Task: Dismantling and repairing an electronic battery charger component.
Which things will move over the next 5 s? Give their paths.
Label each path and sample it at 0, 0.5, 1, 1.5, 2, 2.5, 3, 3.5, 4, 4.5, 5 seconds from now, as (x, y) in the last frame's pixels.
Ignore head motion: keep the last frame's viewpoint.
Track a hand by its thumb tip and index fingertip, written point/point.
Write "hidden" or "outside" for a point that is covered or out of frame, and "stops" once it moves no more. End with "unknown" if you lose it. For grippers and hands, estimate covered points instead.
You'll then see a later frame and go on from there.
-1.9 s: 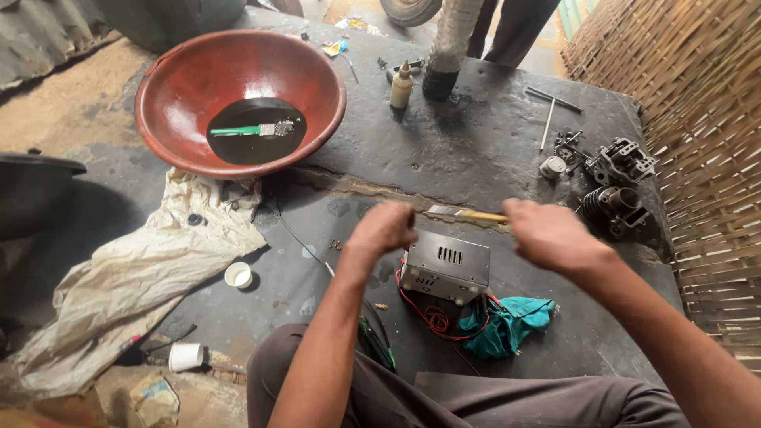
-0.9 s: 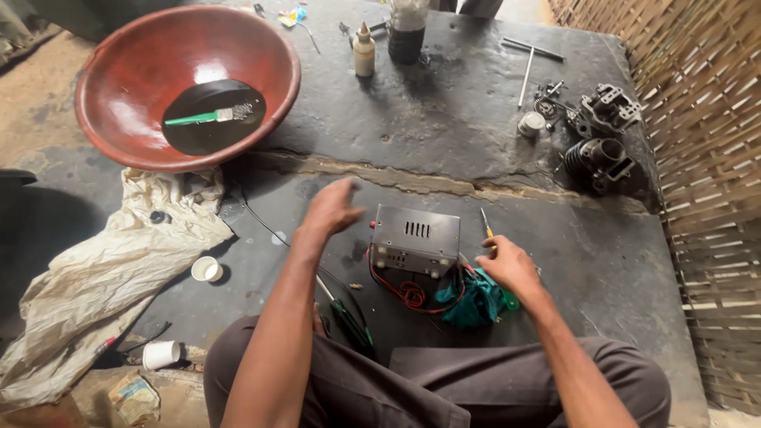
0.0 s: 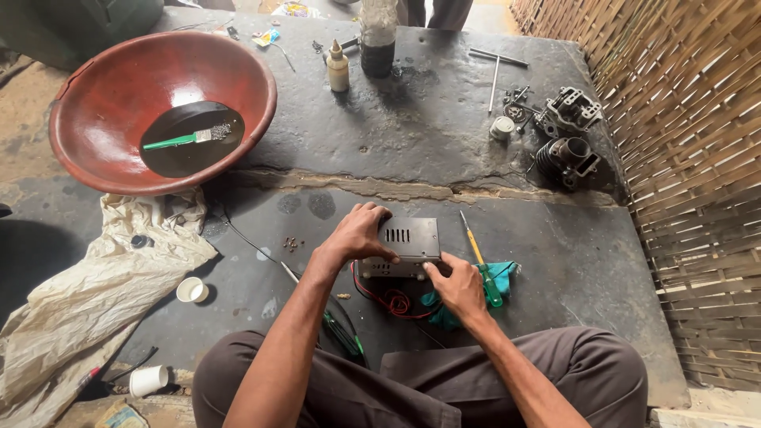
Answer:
battery charger body with transformer: (398, 258) (396, 258) (400, 264) (400, 267) (391, 272) (388, 275) (393, 279) (397, 254) stops
dark vented metal charger cover: (407, 237) (402, 236) (403, 242) (403, 239) (398, 244) (397, 241) (398, 241) (406, 204) (469, 181) (548, 233) (544, 260)
left hand: (394, 263)/(389, 216) (388, 239)/(361, 208) (370, 212)/(373, 233) (370, 227)/(369, 212) (360, 229)/(362, 219) (361, 222)/(362, 219) (360, 225)/(364, 217) (361, 190)/(366, 178) (400, 183)/(410, 153) (335, 153)/(338, 144) (315, 135)/(320, 148)
right hand: (426, 264)/(433, 257) (430, 259)/(441, 250) (435, 244)/(430, 253) (437, 249)/(435, 240) (444, 270)/(435, 254) (439, 253)/(439, 246) (439, 254)/(442, 237) (450, 230)/(445, 210) (523, 194)/(524, 176) (574, 200)/(566, 185) (539, 214)/(545, 222)

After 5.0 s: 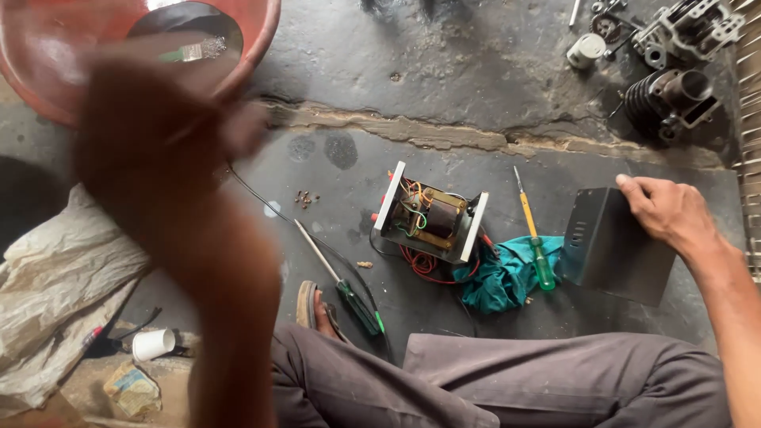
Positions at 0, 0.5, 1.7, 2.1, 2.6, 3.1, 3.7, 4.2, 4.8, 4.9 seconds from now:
battery charger body with transformer: (430, 216) (430, 216) (430, 216) (430, 216) (430, 216) (430, 216) (431, 217) (453, 231) (466, 246) (464, 247)
dark vented metal charger cover: (618, 244) (637, 251) stops
left hand: (309, 85)/(320, 105) (302, 105)/(316, 123) (311, 69)/(342, 100) (266, 67)/(322, 103) (296, 66)/(333, 102) (372, 148)/(366, 146) (396, 201)/(389, 181) (415, 204)/(429, 179) (437, 222)/(455, 198) (440, 222)/(457, 196)
right hand: (625, 182)/(627, 190) (617, 183)/(629, 193) (536, 190)/(543, 180) (411, 217)/(420, 205) (411, 209)/(423, 207) (468, 173)/(478, 166) (476, 194)/(480, 210) (493, 247)/(508, 267) (485, 260)/(476, 218) (487, 260)/(477, 221)

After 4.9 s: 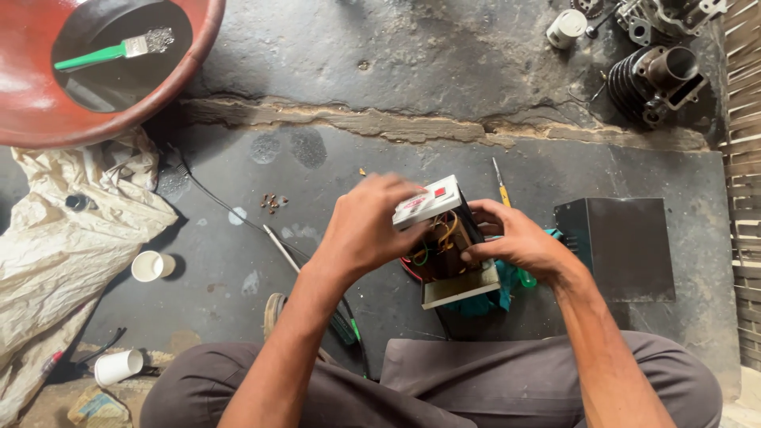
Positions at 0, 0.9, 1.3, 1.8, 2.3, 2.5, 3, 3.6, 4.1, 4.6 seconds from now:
battery charger body with transformer: (444, 244) (440, 223) (454, 257) (435, 271) (449, 269) (449, 265) (436, 276) (452, 273) (461, 271) (457, 279)
left hand: (414, 225)/(431, 196) (413, 188)/(403, 157) (374, 198)/(400, 192) (335, 206)/(424, 205) (337, 211)/(434, 207) (340, 212)/(426, 201) (387, 217)/(395, 212) (426, 243)/(398, 201) (420, 253)/(394, 201) (359, 248)/(395, 202)
right hand: (466, 260)/(455, 217) (471, 237)/(469, 188) (492, 261)/(493, 191) (455, 300)/(484, 226) (482, 298)/(513, 223) (482, 291)/(511, 220) (482, 265)/(458, 227) (521, 267)/(473, 249) (531, 286)/(492, 255) (498, 315)/(525, 259)

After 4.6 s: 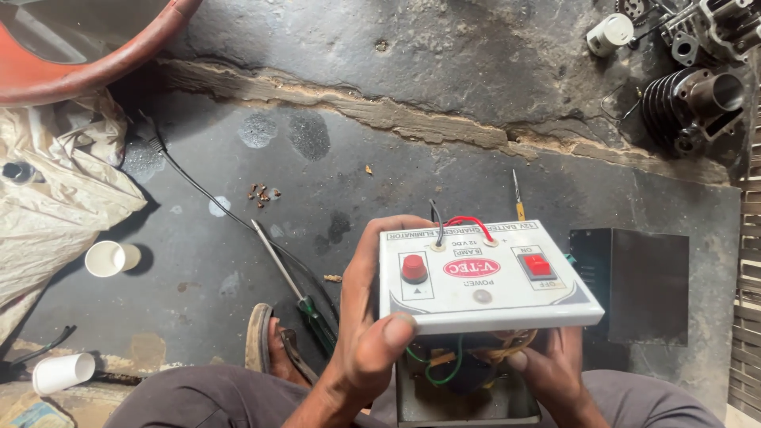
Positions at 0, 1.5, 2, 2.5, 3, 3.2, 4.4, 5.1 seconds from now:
battery charger body with transformer: (476, 315) (482, 315) (465, 314) (465, 313) (474, 309) (481, 308) (474, 302) (471, 293)
left hand: (405, 314)/(425, 229) (411, 354)/(429, 231) (392, 300)/(419, 222) (400, 300)/(419, 221) (429, 315)/(424, 222) (442, 323)/(428, 224) (449, 320)/(420, 219) (461, 310)/(424, 220)
right hand: (506, 348)/(534, 285) (500, 363)/(505, 335) (502, 365)/(515, 281) (504, 357)/(512, 279) (505, 350)/(497, 301) (505, 347)/(502, 302) (518, 361)/(504, 275) (481, 336)/(482, 275)

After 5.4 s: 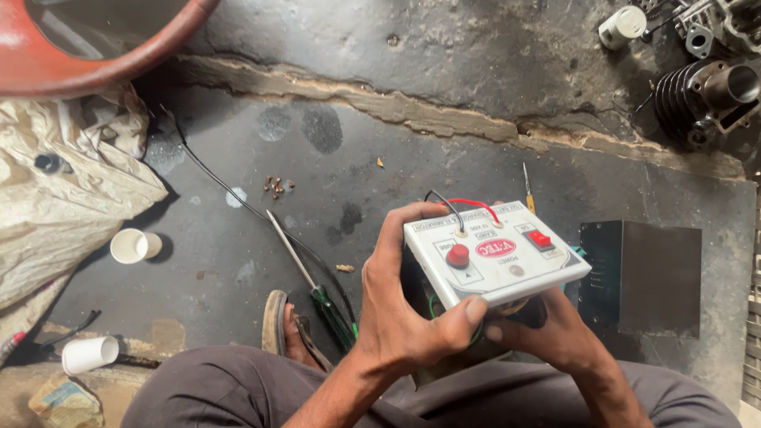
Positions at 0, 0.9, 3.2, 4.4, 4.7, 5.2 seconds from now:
battery charger body with transformer: (485, 288) (464, 306) (503, 336) (445, 305) (447, 296) (449, 289)
left hand: (474, 301)/(437, 209) (375, 275)/(424, 201) (390, 268)/(477, 219) (364, 196)/(447, 216) (365, 200)/(430, 218) (363, 201)/(433, 213)
right hand: (492, 329)/(488, 273) (480, 373)/(505, 255) (535, 424)/(596, 357) (500, 289)/(492, 234) (505, 279)/(484, 242) (499, 287)/(484, 248)

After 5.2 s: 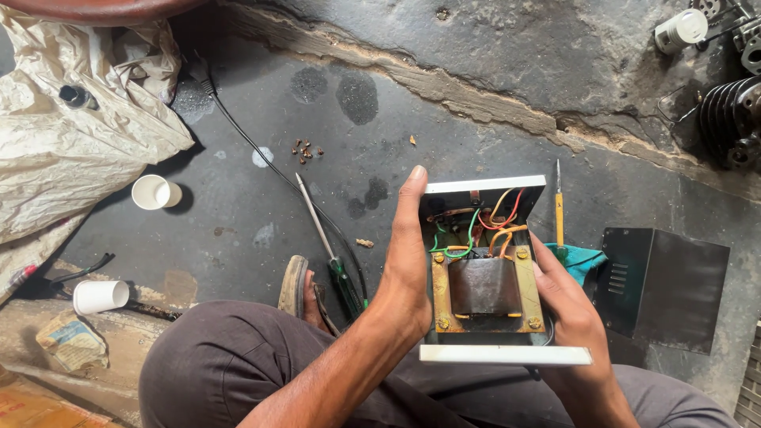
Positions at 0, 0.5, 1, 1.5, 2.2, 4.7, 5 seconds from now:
battery charger body with transformer: (487, 273) (491, 271) (495, 271) (498, 264) (536, 277) (479, 216) (498, 261)
left hand: (416, 175)/(481, 196) (418, 173)/(481, 197) (421, 177)/(465, 197) (440, 171)/(481, 188) (460, 203)/(480, 201) (414, 200)/(463, 173) (438, 189)/(493, 163)
right hand: (536, 278)/(523, 239) (540, 273)/(517, 239) (536, 262)/(507, 231) (566, 254)/(506, 237) (591, 286)/(537, 260) unknown

